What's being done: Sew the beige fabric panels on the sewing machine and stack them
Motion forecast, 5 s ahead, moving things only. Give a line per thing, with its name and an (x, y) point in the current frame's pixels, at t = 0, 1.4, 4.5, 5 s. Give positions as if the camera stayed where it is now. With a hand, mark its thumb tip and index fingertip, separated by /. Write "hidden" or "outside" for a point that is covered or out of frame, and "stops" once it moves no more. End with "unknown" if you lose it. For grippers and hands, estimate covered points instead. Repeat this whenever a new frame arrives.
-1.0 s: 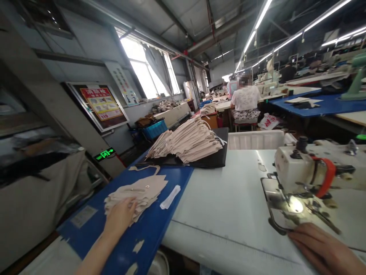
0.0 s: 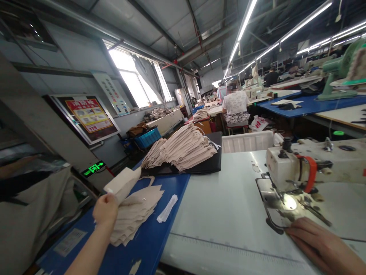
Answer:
beige zippered fabric panel: (123, 183) (230, 216) hidden (250, 197)
left hand: (112, 191)/(115, 193) (265, 222)/(263, 207) unknown
right hand: (292, 239)/(285, 236) (284, 238)/(275, 234) unknown

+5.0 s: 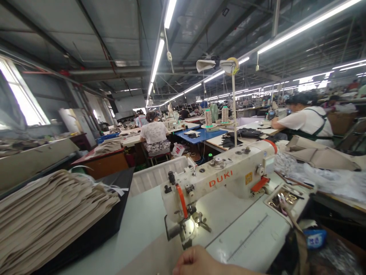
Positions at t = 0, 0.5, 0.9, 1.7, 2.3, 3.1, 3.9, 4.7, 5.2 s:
beige zippered fabric panel: (153, 262) outside outside outside outside outside outside outside outside
small white label: hidden hidden (181, 258) (186, 253) (186, 252) (185, 254) hidden hidden hidden
right hand: (165, 274)/outside (178, 269)/outside outside outside outside outside (190, 242)/(190, 242) (191, 242)/(191, 243) (190, 239)/(192, 241)

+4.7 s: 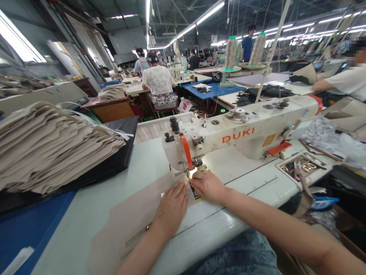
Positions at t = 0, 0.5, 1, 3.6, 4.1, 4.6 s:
beige zippered fabric panel: (141, 220) (144, 213) (144, 213) (14, 136) hidden hidden
left hand: (185, 195)/(189, 186) (186, 188)/(190, 180) (186, 187)/(191, 180) (2, 142)/outside outside unknown

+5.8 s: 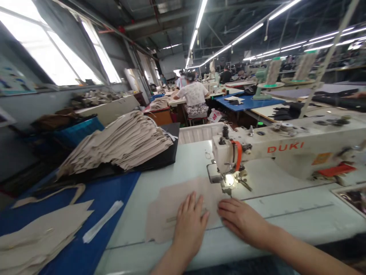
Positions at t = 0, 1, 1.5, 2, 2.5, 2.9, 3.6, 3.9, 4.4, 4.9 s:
small white label: hidden (107, 210) (220, 211) (222, 207) (221, 195) stops
left hand: (206, 213)/(204, 197) (97, 216)/(104, 215) (205, 221)/(213, 213) (217, 210)/(222, 208) (216, 194)/(220, 196) (218, 193)/(222, 196) (218, 195)/(222, 197) (218, 193)/(221, 196) (215, 196)/(222, 196) (215, 197)/(222, 197)
right hand: (224, 220)/(217, 218) (227, 218)/(220, 213) (221, 211)/(218, 212) (216, 199)/(217, 203) (226, 220)/(220, 213) stops

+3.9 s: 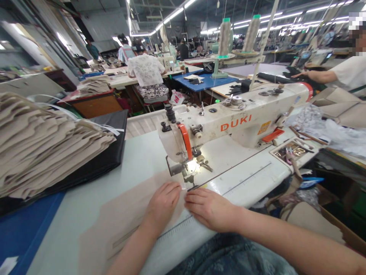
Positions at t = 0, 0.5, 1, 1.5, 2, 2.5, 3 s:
beige zippered fabric panel: (130, 225) (130, 225) (130, 225) (130, 224) (138, 209) (143, 204) (143, 202)
left hand: (177, 190)/(183, 191) (175, 194)/(184, 190) (175, 194)/(185, 191) (177, 195)/(184, 190) (181, 184)/(184, 178) (185, 181)/(188, 174) (185, 178)/(188, 171)
right hand: (189, 214)/(184, 210) (190, 214)/(183, 211) (190, 213)/(183, 210) (188, 196)/(185, 194) (187, 181)/(186, 181) (189, 176)/(189, 177) (189, 175)/(188, 175)

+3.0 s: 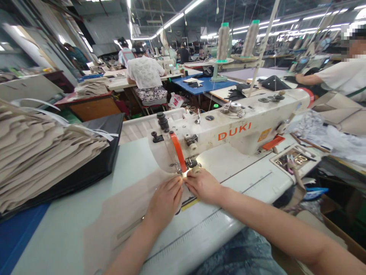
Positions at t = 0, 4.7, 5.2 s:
right hand: (185, 184)/(185, 184) (189, 204)/(186, 198) (187, 200)/(184, 199)

